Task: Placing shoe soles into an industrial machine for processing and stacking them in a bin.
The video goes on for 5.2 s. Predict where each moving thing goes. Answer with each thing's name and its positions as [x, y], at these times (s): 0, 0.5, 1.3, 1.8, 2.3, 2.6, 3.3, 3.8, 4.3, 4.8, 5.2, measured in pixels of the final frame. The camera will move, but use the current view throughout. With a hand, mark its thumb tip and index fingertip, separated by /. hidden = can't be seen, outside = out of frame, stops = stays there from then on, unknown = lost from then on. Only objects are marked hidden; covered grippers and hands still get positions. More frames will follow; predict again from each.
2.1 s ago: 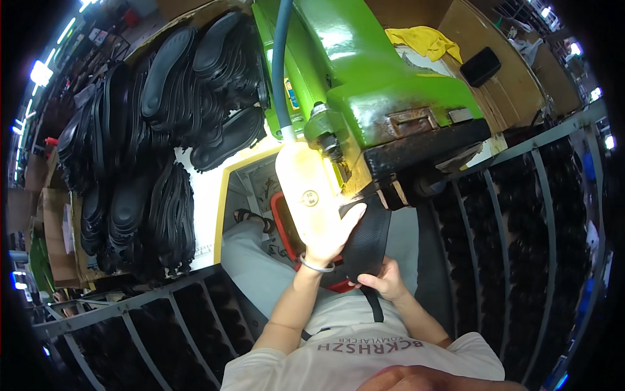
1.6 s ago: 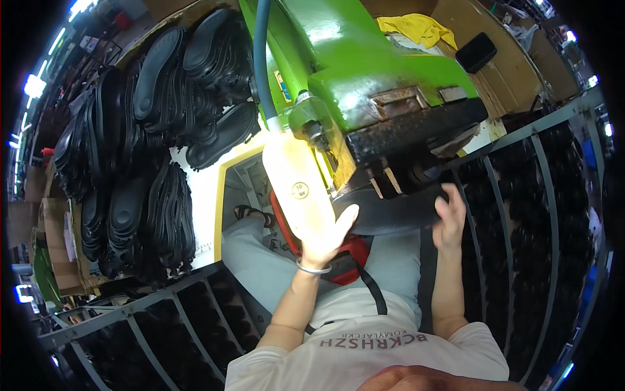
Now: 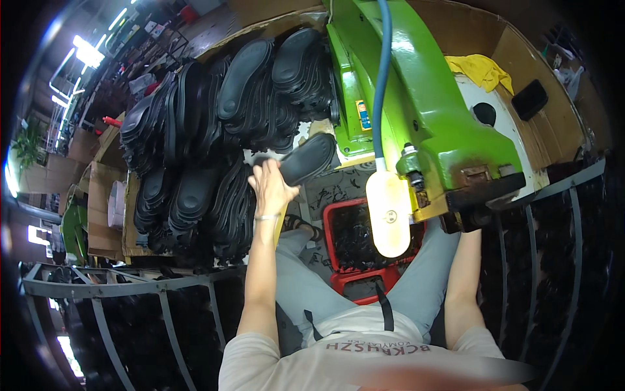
black rubber shoe sole: [301, 161] [419, 256] [455, 249] [403, 250] [429, 261] [447, 253] [417, 255] [487, 109] [492, 113] stops
black rubber shoe sole: [243, 78] [243, 78] [243, 78] [243, 78] [243, 78] [243, 78] [243, 78] [243, 78] [285, 87] [426, 265] [422, 258]
left hand: [325, 180]/[309, 154] [396, 260]/[387, 227] [413, 237]/[410, 235] [356, 251]/[354, 237] [416, 231]/[412, 232] [407, 238]/[400, 232] [402, 280]/[400, 265] [279, 109]/[253, 97] [273, 132]/[240, 106] [409, 264]/[408, 246] [432, 238]/[429, 233]
right hand: [498, 166]/[506, 169] [433, 266]/[435, 249] [483, 251]/[488, 237] [433, 234]/[442, 209] [411, 288]/[420, 265] [464, 273]/[467, 265] [417, 233]/[434, 205] [505, 161]/[513, 153] [441, 205]/[438, 195] [419, 285]/[418, 271] [401, 278]/[404, 261]

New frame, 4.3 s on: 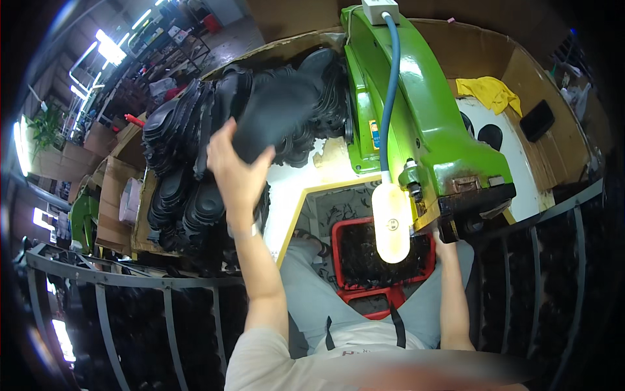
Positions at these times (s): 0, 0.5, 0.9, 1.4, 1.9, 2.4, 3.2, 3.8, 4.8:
black rubber shoe sole: [271, 117] [412, 276] [406, 269] [425, 267] [423, 270] [402, 257] [414, 274] [379, 258] [482, 138]
left hand: [261, 159]/[231, 134] [396, 277]/[393, 260] [416, 249]/[413, 246] [411, 255]/[406, 246] [409, 252]/[407, 241] [363, 260]/[359, 246] [396, 256]/[392, 246] [345, 252]/[339, 241] [214, 168]/[201, 159]
right hand: [425, 219]/[421, 210] [408, 297]/[407, 284] [389, 291]/[391, 274] [441, 287]/[451, 272] [433, 288]/[443, 275] [441, 248]/[448, 228] [428, 300]/[432, 289] [417, 243]/[421, 226] [481, 154]/[492, 155]

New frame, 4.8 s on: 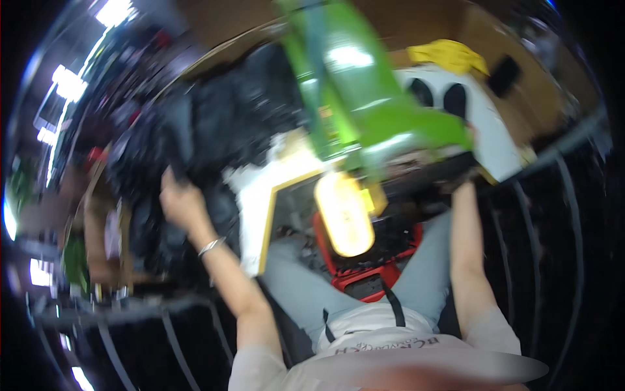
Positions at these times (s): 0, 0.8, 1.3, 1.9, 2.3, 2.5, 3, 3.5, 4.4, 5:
black rubber shoe sole: [174, 152] [275, 225] [306, 224] [344, 229] [343, 234] [339, 232] [295, 188] [268, 184] [270, 205] [396, 260]
black rubber shoe sole: hidden [199, 151] [201, 156] [200, 166] stops
black rubber shoe sole: hidden [220, 206] [220, 206] [255, 177] [268, 166] [260, 176] hidden hidden [276, 168] [276, 168]
left hand: [186, 178]/[172, 172] [260, 227]/[251, 222] [203, 193]/[217, 186] [251, 201]/[246, 200] [261, 193]/[252, 192] [255, 199]/[243, 198] [255, 186]/[246, 189] [244, 177]/[240, 175] [256, 222]/[250, 208] [399, 251]/[398, 247]
right hand: [456, 121]/[468, 122] [357, 242]/[355, 224] [341, 222]/[334, 215] [372, 238]/[369, 230] [368, 244]/[366, 236] [366, 241]/[364, 234] [316, 214]/[317, 203] [301, 191]/[299, 184] [314, 202]/[307, 189] [378, 296]/[374, 276]

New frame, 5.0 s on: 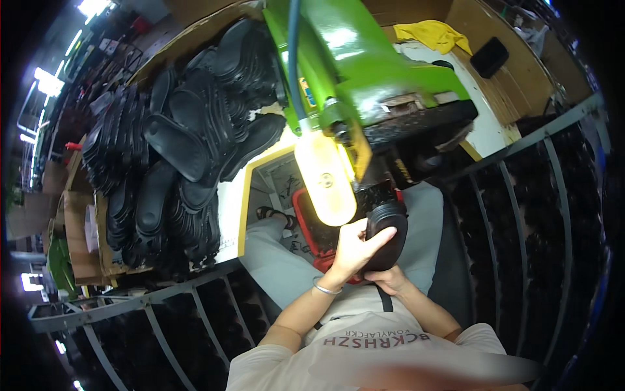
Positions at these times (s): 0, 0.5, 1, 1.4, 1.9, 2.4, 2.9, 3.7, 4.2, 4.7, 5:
black rubber shoe sole: [385, 238] [392, 226] [373, 205] [361, 229] [399, 225] [353, 206] [369, 224] [467, 93] [447, 69] stops
black rubber shoe sole: [177, 146] [177, 146] [177, 146] [177, 146] [177, 146] [177, 146] [177, 146] [172, 152] [362, 238] [391, 239] [405, 216]
left hand: [388, 228]/[387, 224] [377, 208]/[374, 210] [335, 221]/[330, 206] [357, 246]/[354, 232] [367, 220]/[361, 205] [324, 216]/[317, 202] [367, 257]/[362, 247] [158, 138]/[142, 148] [353, 237]/[342, 224] [378, 217]/[373, 203] [372, 213]/[363, 198]
right hand: [366, 276]/[362, 255] [399, 262]/[398, 241] [420, 195]/[421, 180] [373, 202]/[378, 177] [429, 257]/[430, 245] [412, 187]/[411, 168] [364, 205]/[379, 168] [460, 108]/[464, 108] [405, 227]/[400, 204] [399, 265]/[401, 246] [441, 212]/[443, 195]

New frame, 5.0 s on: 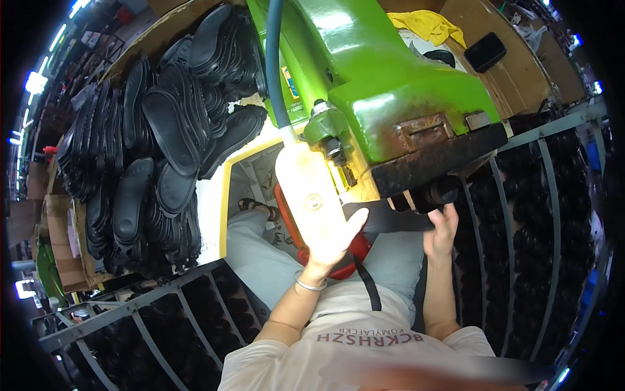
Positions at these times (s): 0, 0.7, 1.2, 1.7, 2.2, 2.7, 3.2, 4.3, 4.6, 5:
black rubber shoe sole: [393, 217] [351, 241] [394, 222] [337, 226] [368, 209] [334, 226] [367, 229] [316, 232] [342, 224] [350, 244]
left hand: [357, 214]/[347, 198] [349, 224]/[344, 206] [351, 215]/[347, 205] [296, 224]/[286, 214] [330, 227]/[323, 218] [302, 222]/[293, 215] [368, 217]/[363, 203] [303, 248]/[295, 240] [332, 230]/[324, 218] [341, 216]/[334, 206]
right hand: [429, 212]/[432, 193] [353, 212]/[366, 180] [437, 226]/[438, 214] [385, 195]/[389, 167] [414, 181]/[415, 169] [389, 186]/[394, 168] [367, 229]/[380, 205] [345, 213]/[358, 189] [370, 212]/[395, 195] [374, 201]/[385, 189]

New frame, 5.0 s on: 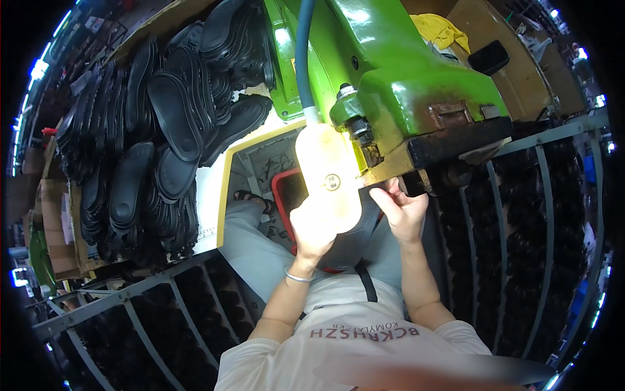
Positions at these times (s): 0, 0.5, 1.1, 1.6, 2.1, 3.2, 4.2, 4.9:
black rubber shoe sole: [353, 233] [353, 223] [447, 71] [443, 57] [443, 57] hidden hidden hidden
black rubber shoe sole: [175, 115] [175, 115] [175, 115] [170, 111] [182, 116] [382, 219] [394, 200] [331, 213]
left hand: [343, 206]/[337, 196] [348, 211]/[341, 203] [340, 213]/[338, 206] [196, 142]/[159, 144] [188, 132]/[173, 132] [368, 223]/[364, 211] [359, 207]/[348, 190] [311, 230]/[305, 214]
right hand: [377, 192]/[389, 181] [352, 247]/[353, 228] [449, 82]/[454, 83] [435, 115]/[444, 105] [372, 165]/[376, 158] [378, 251]/[380, 227] [435, 167]/[440, 150] [386, 182]/[392, 156]

